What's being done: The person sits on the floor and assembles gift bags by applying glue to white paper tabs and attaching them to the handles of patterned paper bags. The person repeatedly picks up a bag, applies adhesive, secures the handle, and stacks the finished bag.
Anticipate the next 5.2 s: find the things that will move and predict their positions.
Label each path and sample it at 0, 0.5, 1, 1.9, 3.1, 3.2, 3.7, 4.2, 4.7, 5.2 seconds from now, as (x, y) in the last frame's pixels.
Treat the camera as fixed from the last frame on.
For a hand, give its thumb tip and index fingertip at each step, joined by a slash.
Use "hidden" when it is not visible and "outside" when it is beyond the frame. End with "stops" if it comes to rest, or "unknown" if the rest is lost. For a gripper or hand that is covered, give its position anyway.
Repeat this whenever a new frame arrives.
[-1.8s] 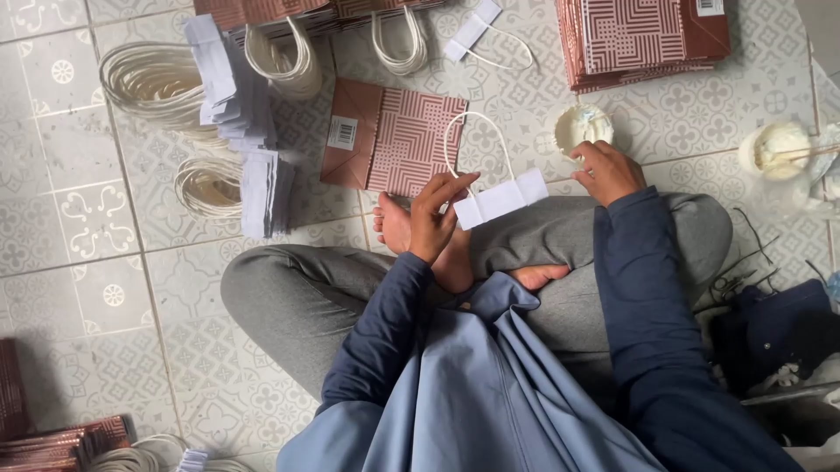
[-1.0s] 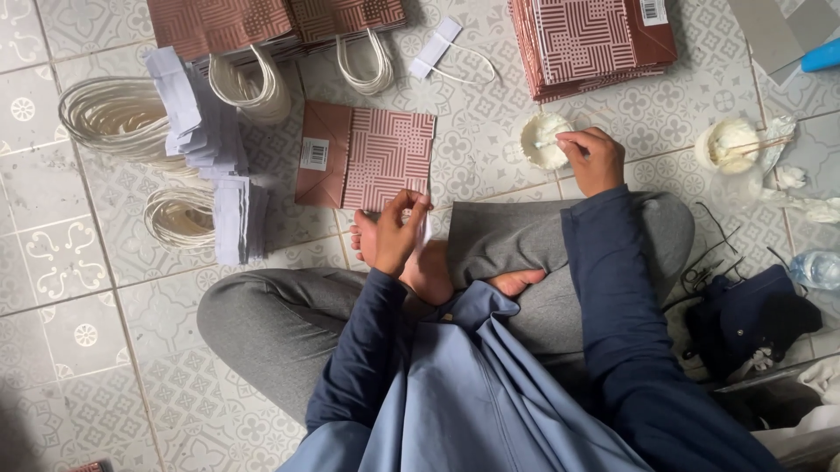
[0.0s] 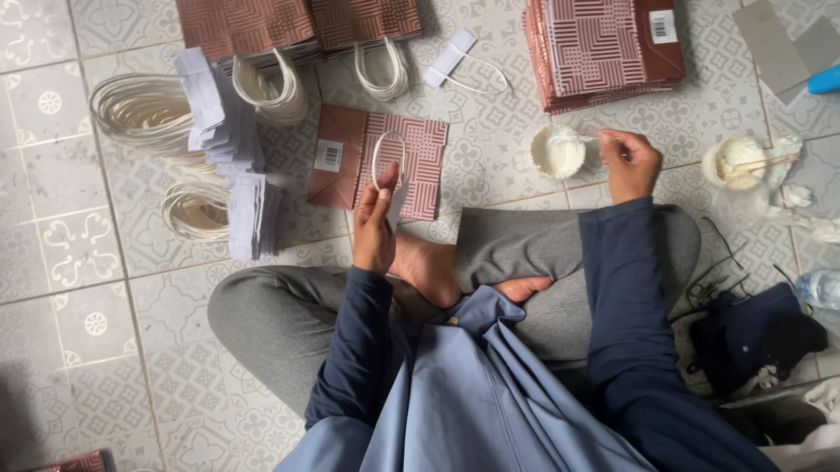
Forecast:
thin glue brush with blue tip: (585, 139) (480, 183) (441, 199) (463, 174) (445, 201) (458, 185) (462, 193) (444, 228) (455, 197) (590, 152)
right hand: (603, 135)/(606, 128) (512, 182)/(509, 181) (449, 211)/(439, 215) (481, 188)/(480, 178) (465, 212)/(461, 208) (478, 198)/(475, 192) (483, 205)/(479, 201) (462, 234)/(457, 231) (475, 214)/(469, 209) (609, 162)/(601, 155)

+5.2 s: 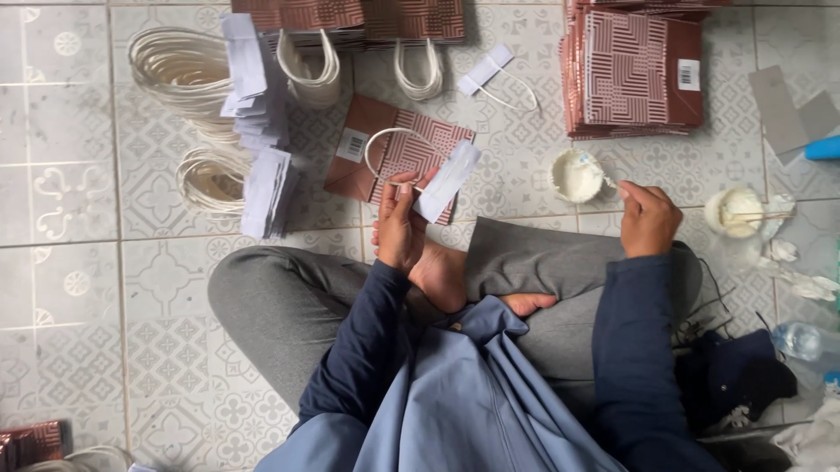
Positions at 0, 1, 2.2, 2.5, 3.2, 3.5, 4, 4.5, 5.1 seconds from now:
white cord handle with paper tab: (427, 170) (512, 227) (511, 205) (488, 199) (474, 195) (479, 202) stops
thin glue brush with blue tip: (609, 182) (589, 188) stops
left hand: (408, 184)/(413, 174) (482, 225)/(493, 224) (438, 190)/(438, 188) (438, 188)/(439, 186) (439, 190)/(437, 189) (444, 192)/(443, 193) (445, 200)/(445, 196) stops
right hand: (626, 194)/(620, 186) (509, 207)/(513, 179) (524, 197)/(519, 193) (501, 189)/(498, 190) (481, 175)/(478, 172) (486, 178)/(475, 168) (496, 183)/(479, 181) stops

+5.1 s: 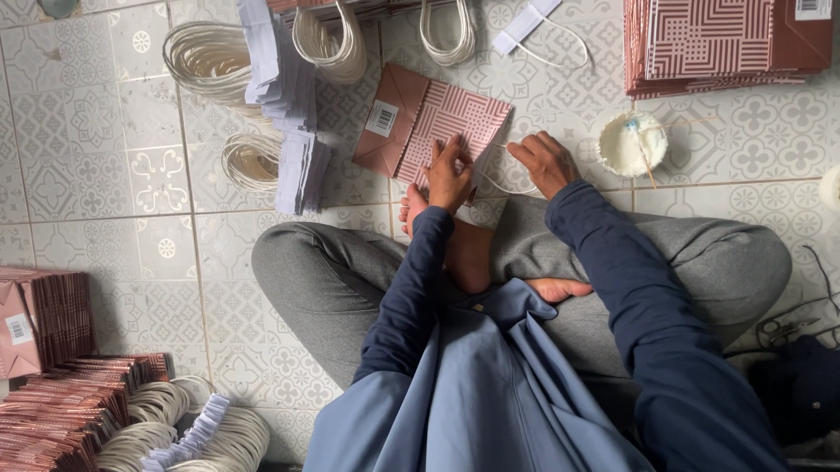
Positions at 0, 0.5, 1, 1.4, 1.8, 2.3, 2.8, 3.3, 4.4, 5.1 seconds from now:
white cord handle with paper tab: (503, 174) (502, 174) (502, 173) (503, 173) (508, 171) (515, 166) (516, 159) (516, 159) (521, 167) (533, 165)
white cord handle with paper tab: (539, 34) (539, 34) (539, 34) (539, 34) (539, 34) (539, 34) (539, 34) (539, 34) (539, 34) (552, 22)
left hand: (470, 169)/(469, 165) (471, 170)/(469, 167) (472, 170)/(470, 167) (474, 174)/(479, 168) (481, 170)/(478, 167) (490, 155)/(492, 128) (508, 155)/(499, 114) (514, 157)/(502, 110) (413, 182)/(380, 164) (515, 167)/(496, 128)
right hand: (531, 150)/(507, 147) (531, 148)/(505, 145) (532, 148)/(502, 143) (532, 148)/(505, 145) (535, 148)/(508, 145) (520, 143)/(514, 136) (519, 111)/(516, 98) (499, 110)/(509, 101) (458, 207)/(454, 198) (565, 48)/(563, 49)

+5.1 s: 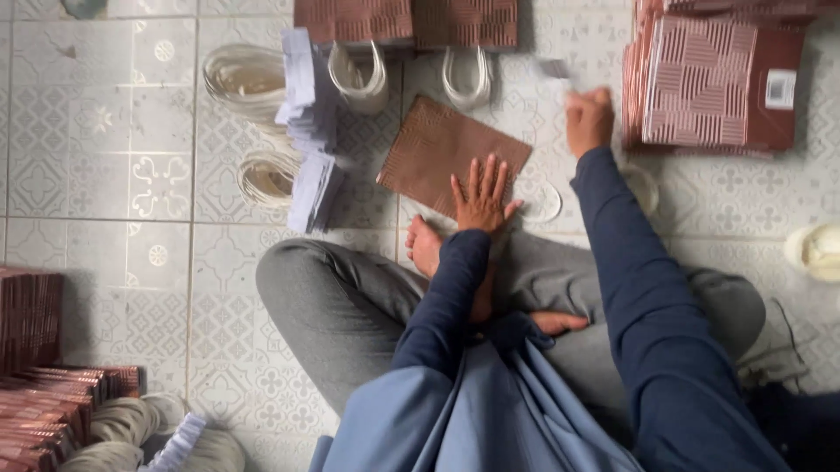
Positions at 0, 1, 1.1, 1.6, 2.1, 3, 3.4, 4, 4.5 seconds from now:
white cord handle with paper tab: (538, 201) (507, 182) (497, 178) (493, 175) (496, 175) (510, 188) stops
white cord handle with paper tab: (562, 76) (638, 157) (602, 184) (511, 190) (509, 198) (513, 210) stops
left hand: (521, 201)/(506, 164) (474, 190)/(467, 165) (467, 186)/(472, 168) (465, 189)/(471, 174) (468, 190)/(474, 174) (478, 199)/(476, 180) stops
right hand: (571, 99)/(570, 100) (658, 176)/(663, 166) (632, 187)/(633, 175) (536, 182)/(532, 175) (526, 184)/(524, 180) (521, 187)/(532, 192) (524, 193)/(526, 193) (525, 197)/(521, 192) (523, 190)/(522, 188)

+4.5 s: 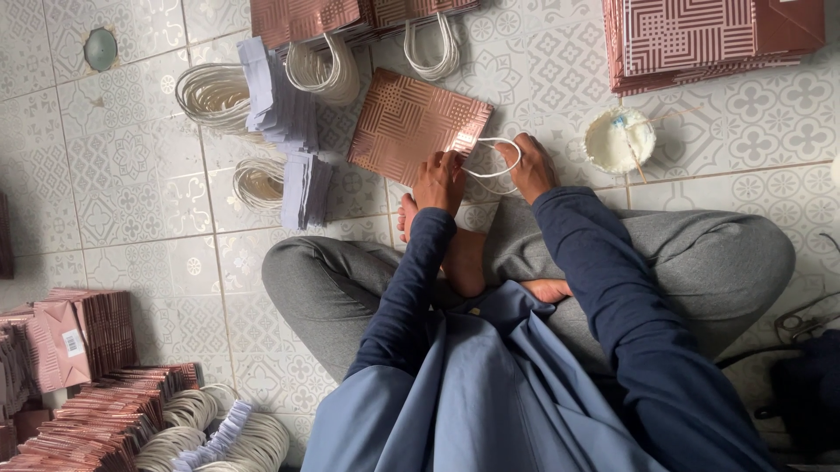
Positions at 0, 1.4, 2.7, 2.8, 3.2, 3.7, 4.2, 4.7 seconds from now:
copper patterned paper bag: (419, 130) (413, 126) (408, 125) (410, 128) (410, 128) (401, 129) (408, 129) (388, 134)
white cord handle with paper tab: (492, 157) (496, 168) stops
left hand: (460, 173)/(455, 159) (481, 139)/(476, 108) (482, 138)/(473, 105) (480, 138)/(473, 105) (498, 122)/(496, 90) (499, 120)/(496, 89) (500, 118)/(496, 91) (436, 129)/(430, 103)
right hand: (504, 154)/(504, 152) (504, 189)/(502, 179) (509, 156)/(501, 143) (508, 156)/(501, 143) (507, 157)/(503, 140) (501, 147)/(502, 136) (503, 148)/(504, 136) (505, 129)/(510, 112)

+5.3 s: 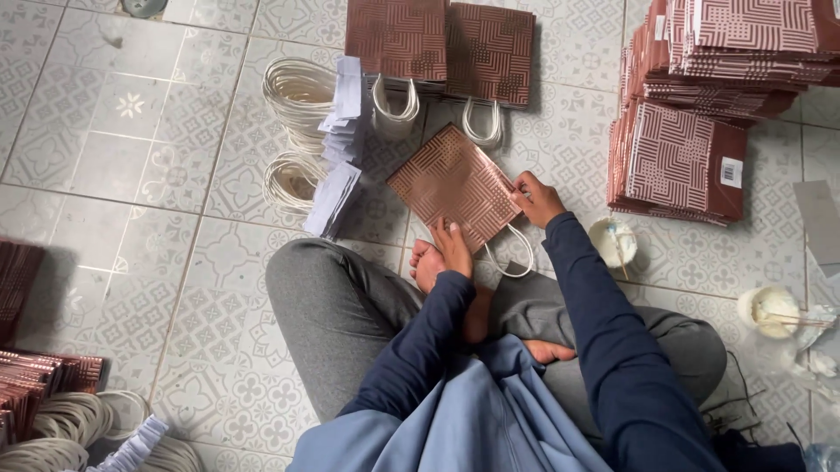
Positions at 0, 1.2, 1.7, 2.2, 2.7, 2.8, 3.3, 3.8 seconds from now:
copper patterned paper bag: (457, 187) (547, 59) (492, 46) stops
white cord handle with paper tab: (509, 252) (538, 149) (482, 113) stops
white cord handle with paper tab: (509, 254) (538, 152) (482, 115) stops
copper patterned paper bag: (686, 161) (686, 161) (686, 161) (686, 161) (686, 161) (686, 161) (684, 149) (695, 140)
left hand: (452, 223)/(439, 216) (490, 125)/(488, 115) (462, 89)/(451, 86) (469, 107)/(455, 92) (594, 130)/(597, 96) (613, 153)/(619, 118) (610, 195)/(616, 163) (618, 185)/(622, 161)
right hand: (513, 194)/(514, 184) (596, 94)/(609, 82) (521, 81)/(531, 71) (519, 95)/(534, 76) (697, 151)/(711, 136) (714, 189)/(733, 179) (712, 196)/(748, 191) (743, 181)/(770, 174)

